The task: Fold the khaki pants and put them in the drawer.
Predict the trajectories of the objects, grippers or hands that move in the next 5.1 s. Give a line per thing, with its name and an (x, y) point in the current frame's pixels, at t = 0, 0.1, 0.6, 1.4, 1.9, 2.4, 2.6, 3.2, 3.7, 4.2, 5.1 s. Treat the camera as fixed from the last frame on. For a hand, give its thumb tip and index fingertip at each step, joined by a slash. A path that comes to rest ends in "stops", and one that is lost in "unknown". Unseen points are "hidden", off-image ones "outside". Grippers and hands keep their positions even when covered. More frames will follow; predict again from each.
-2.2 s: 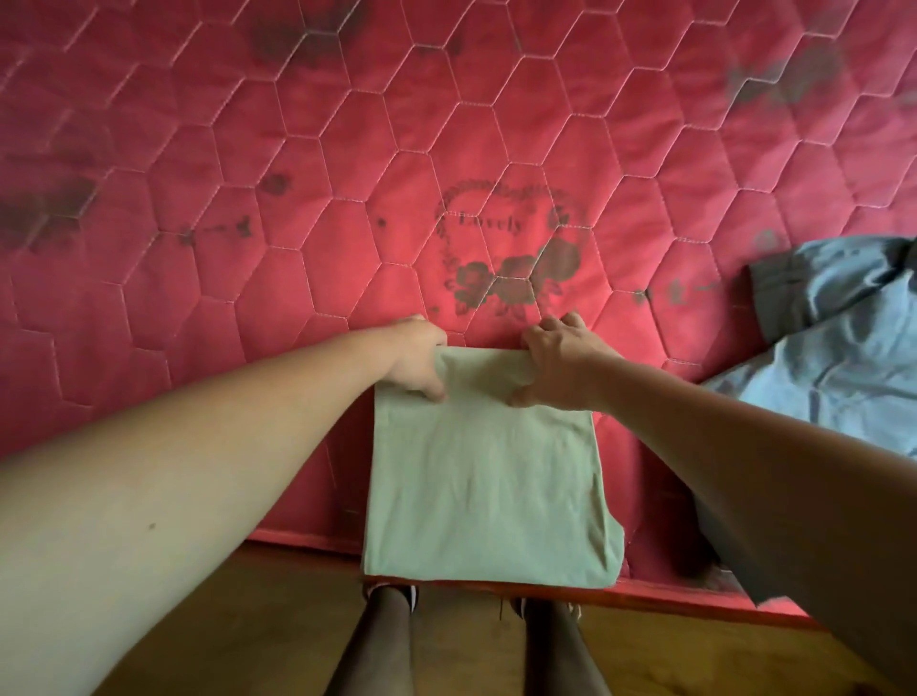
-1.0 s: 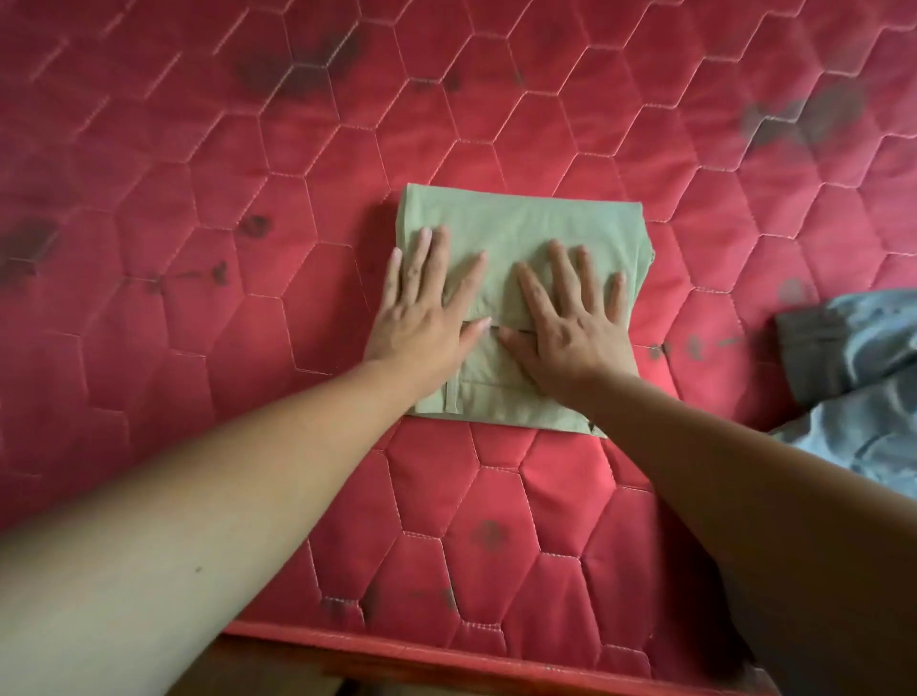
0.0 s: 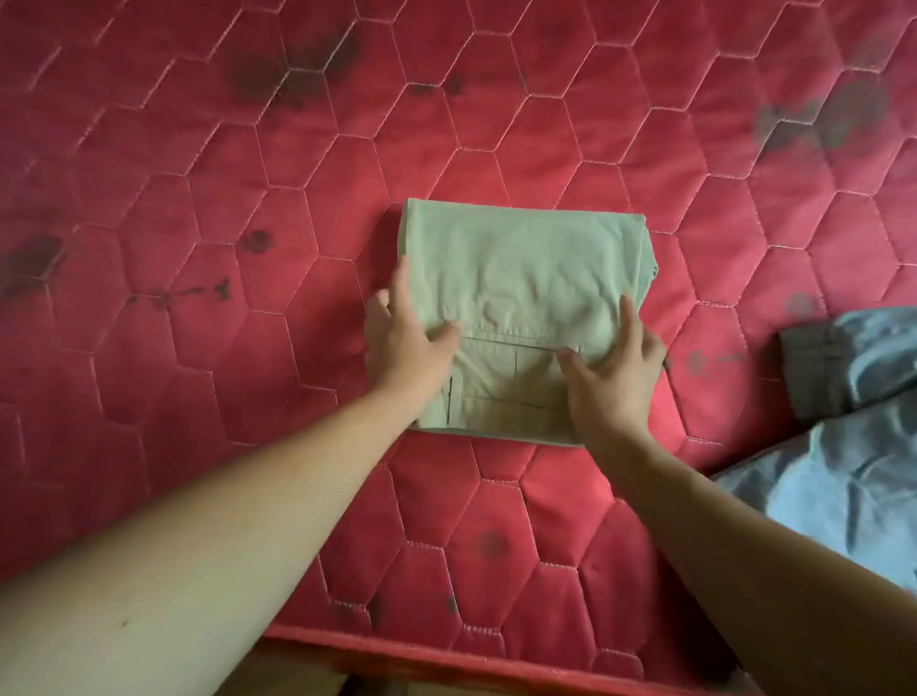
khaki pants: (521, 319) (520, 322) (519, 360) hidden hidden hidden hidden hidden hidden hidden hidden
left hand: (456, 323)/(404, 260) (434, 320)/(380, 283) (413, 352)/(385, 320) unknown
right hand: (560, 348)/(617, 298) (581, 351)/(632, 321) (599, 367)/(621, 312) unknown

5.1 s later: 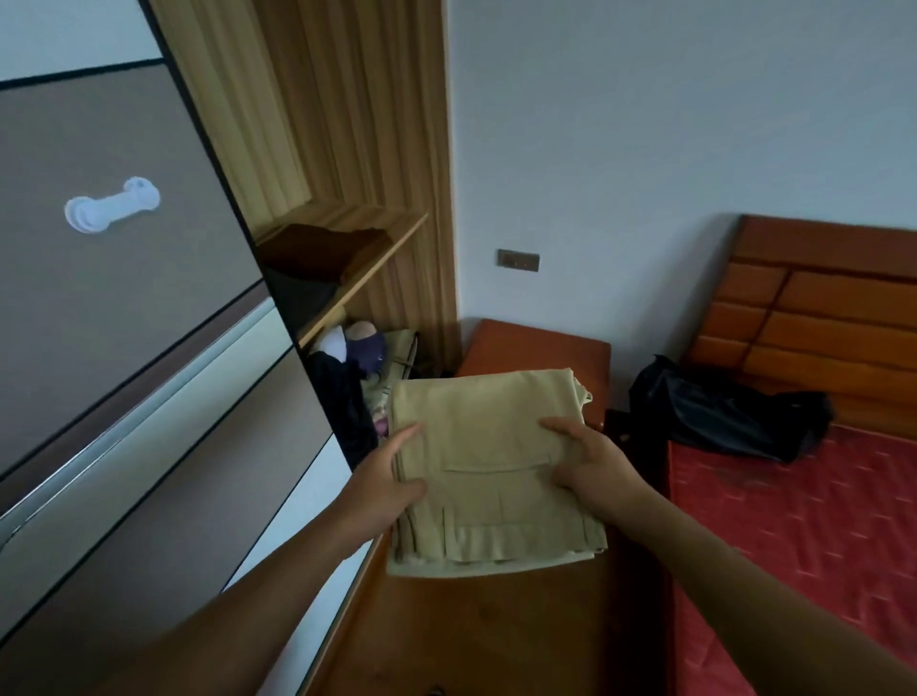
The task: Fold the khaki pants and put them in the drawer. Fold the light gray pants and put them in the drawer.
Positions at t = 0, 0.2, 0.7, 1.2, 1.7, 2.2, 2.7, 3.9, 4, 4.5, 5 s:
khaki pants: (493, 471) (485, 385) (439, 251) (341, 221) (286, 247) (279, 259) (269, 274) (320, 259) (320, 259) hidden hidden
left hand: (424, 482)/(423, 420) (427, 407)/(424, 357) (401, 277)/(393, 247) (311, 254)/(286, 239) (264, 293)/(228, 285) (254, 305)/(227, 288) (254, 309)/(220, 317) (382, 407)/(368, 426) (411, 456)/(396, 479) outside outside
right hand: (547, 470)/(540, 418) (529, 390)/(522, 351) (476, 259)/(467, 237) (369, 231)/(348, 216) (308, 259)/(276, 251) (288, 275)/(269, 266) (273, 301)/(257, 290) (382, 370)/(363, 381) (404, 405)/(381, 420) outside outside

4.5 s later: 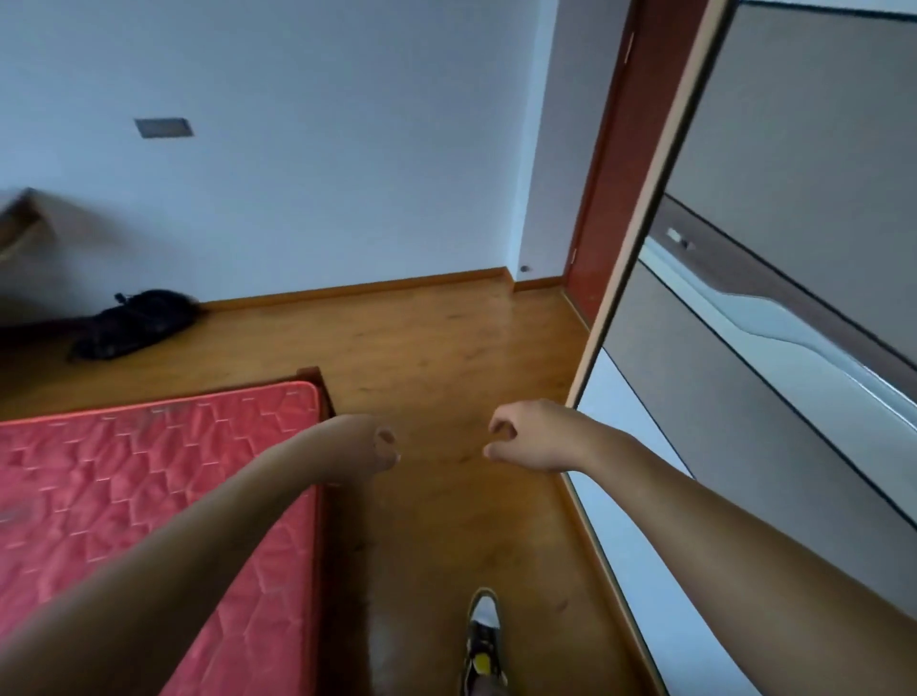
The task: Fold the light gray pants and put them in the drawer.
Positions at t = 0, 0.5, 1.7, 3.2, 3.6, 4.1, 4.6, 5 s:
left hand: (396, 453)/(391, 446) (378, 318)/(373, 320) (285, 187)/(279, 189) (0, 220)/outside outside outside outside outside
right hand: (481, 448)/(491, 426) (436, 295)/(441, 292) (316, 178)/(315, 181) (7, 205)/outside outside outside outside outside

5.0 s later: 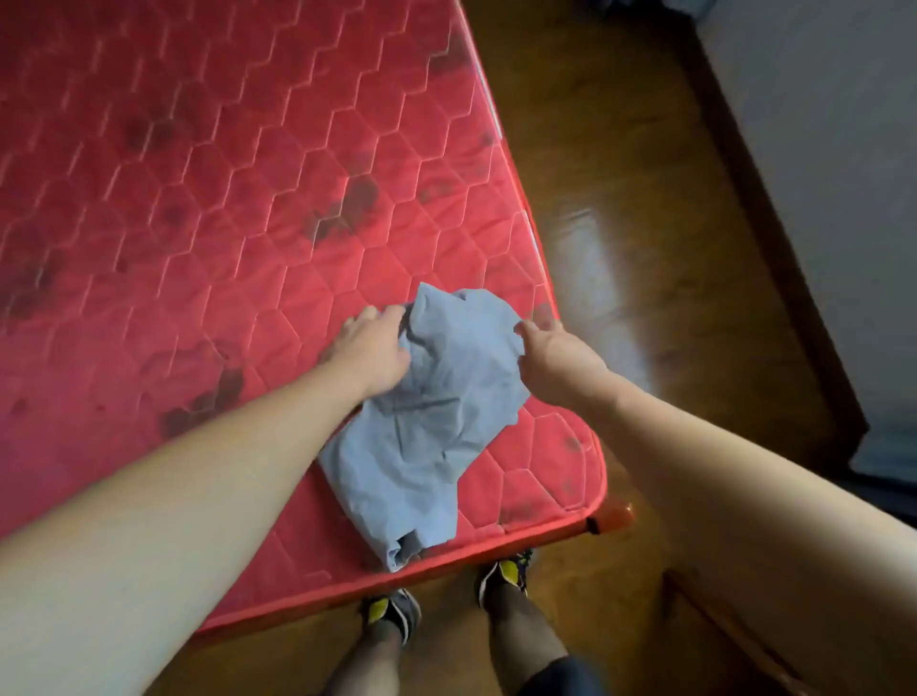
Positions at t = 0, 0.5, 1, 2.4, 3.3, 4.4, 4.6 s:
light gray pants: (430, 409) (435, 442) (420, 467) hidden hidden hidden hidden
left hand: (400, 349)/(400, 318) (409, 370)/(403, 343) (337, 391)/(350, 368) unknown
right hand: (529, 361)/(525, 339) (484, 365)/(478, 347) (494, 430)/(485, 414) unknown

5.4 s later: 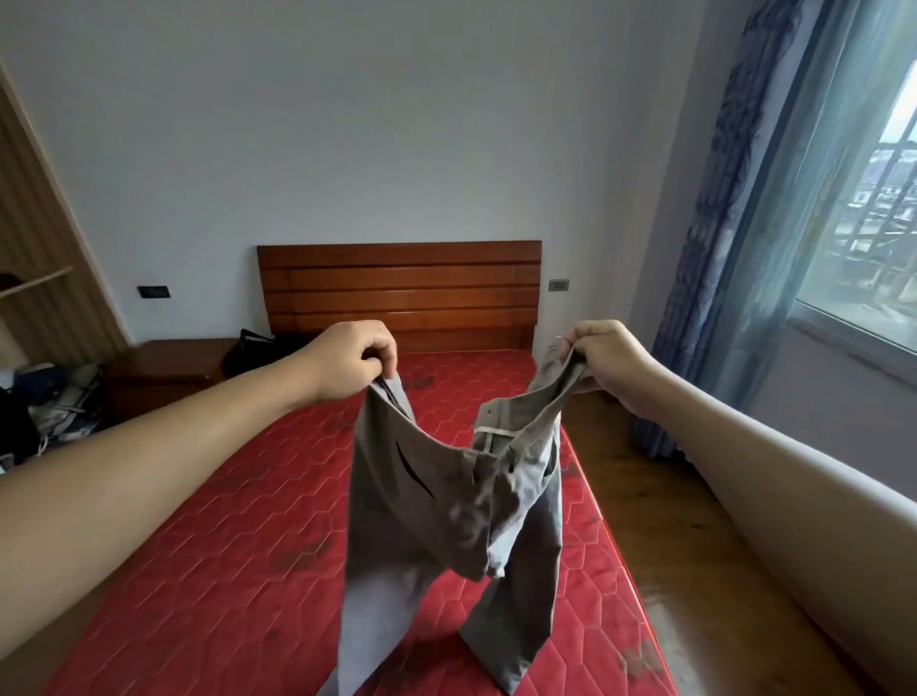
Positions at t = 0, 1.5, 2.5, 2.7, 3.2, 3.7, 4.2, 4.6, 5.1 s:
light gray pants: (458, 531) (447, 521) (424, 546) (428, 550) (433, 549) (437, 546) (462, 545) (472, 554) (446, 536)
left hand: (369, 366)/(388, 379) (423, 389)/(439, 395) (408, 415)/(423, 427) (397, 417)/(416, 428) (404, 424)/(428, 436) (398, 426)/(431, 412) (403, 451)/(433, 428) (416, 451)/(388, 445) (398, 419)/(377, 416)
right hand: (588, 359)/(561, 362) (495, 393)/(490, 385) (450, 489)/(459, 485) (432, 436)/(451, 444) (479, 495)/(475, 496) (491, 445)/(493, 454) (499, 431)/(499, 439) (502, 428)/(511, 443) (519, 443)/(520, 439)

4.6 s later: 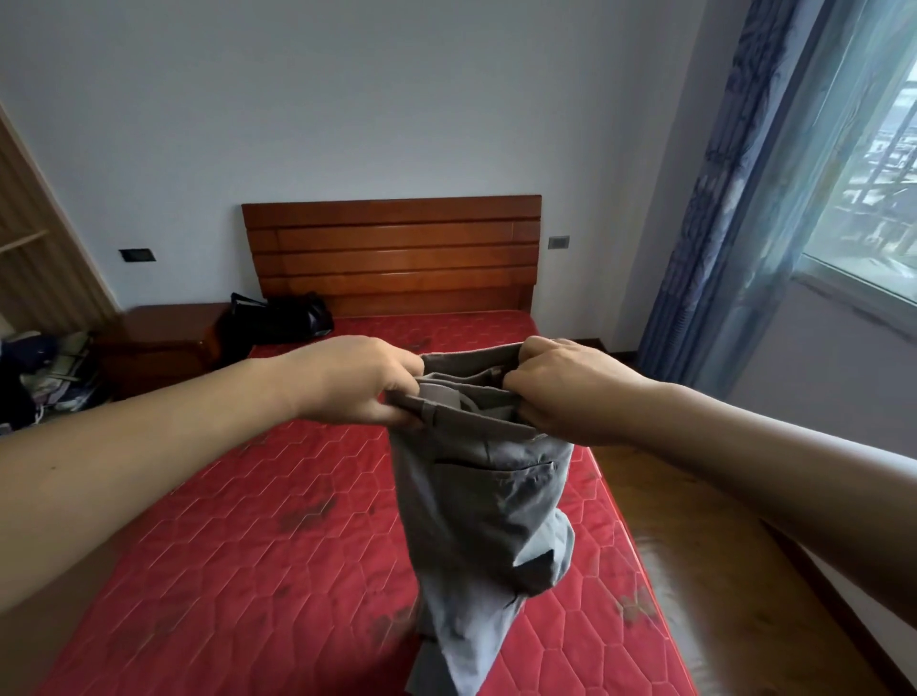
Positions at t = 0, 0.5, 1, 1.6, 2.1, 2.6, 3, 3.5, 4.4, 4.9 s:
light gray pants: (480, 524) (452, 506) (427, 493) (466, 430) (460, 418) (399, 413) (396, 422) (494, 386) (691, 352) (718, 348)
left hand: (419, 420)/(388, 414) (399, 387)/(376, 384) (397, 359)/(380, 357) (386, 266)/(359, 274) (384, 239)/(363, 254) (358, 216)/(346, 230) (322, 264)/(345, 184) (383, 210)/(386, 204) (530, 213)/(568, 212) (738, 146)/(706, 157)
right hand: (509, 394)/(518, 409) (527, 409)/(528, 405) (525, 424)/(551, 438) (543, 261)/(551, 281) (542, 239)/(573, 264) (513, 302)/(536, 274) (504, 243)/(487, 236) (537, 241)/(531, 222) (700, 219)/(687, 209) (744, 244)/(712, 238)

